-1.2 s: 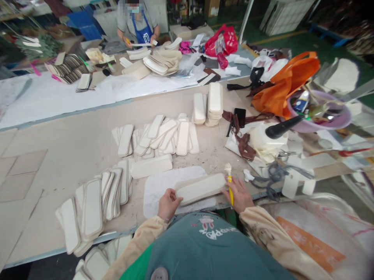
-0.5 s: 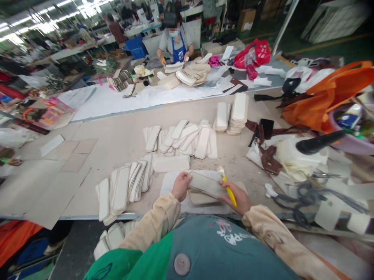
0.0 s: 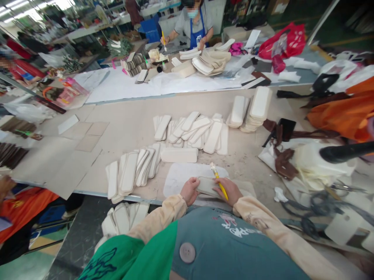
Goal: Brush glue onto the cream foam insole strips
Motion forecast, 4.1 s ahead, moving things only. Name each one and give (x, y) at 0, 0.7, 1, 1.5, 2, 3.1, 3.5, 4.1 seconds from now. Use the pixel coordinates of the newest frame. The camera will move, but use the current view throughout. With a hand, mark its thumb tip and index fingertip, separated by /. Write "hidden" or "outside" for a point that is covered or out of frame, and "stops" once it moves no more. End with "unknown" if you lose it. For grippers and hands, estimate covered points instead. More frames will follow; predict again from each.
yellow-handled glue brush: (220, 184) (265, 170) (240, 159) (228, 154) (218, 154) (215, 164) (220, 167) (218, 168)
cream foam insole strips: (209, 187) (237, 168) (220, 164) (210, 165) (202, 163) (181, 153) (185, 155) (183, 156)
left hand: (200, 178)/(198, 181) (205, 174)/(208, 173) (214, 158)/(216, 156) (200, 152)/(206, 155) (195, 151)/(199, 149) (167, 143)/(166, 144) (156, 138)/(161, 137) (160, 141)/(161, 139)
right hand: (216, 187)/(215, 184) (244, 170)/(255, 166) (223, 159)/(233, 156) (211, 153)/(221, 151) (204, 152)/(213, 151) (200, 165)/(210, 163) (204, 167)/(215, 164) (203, 166)/(213, 165)

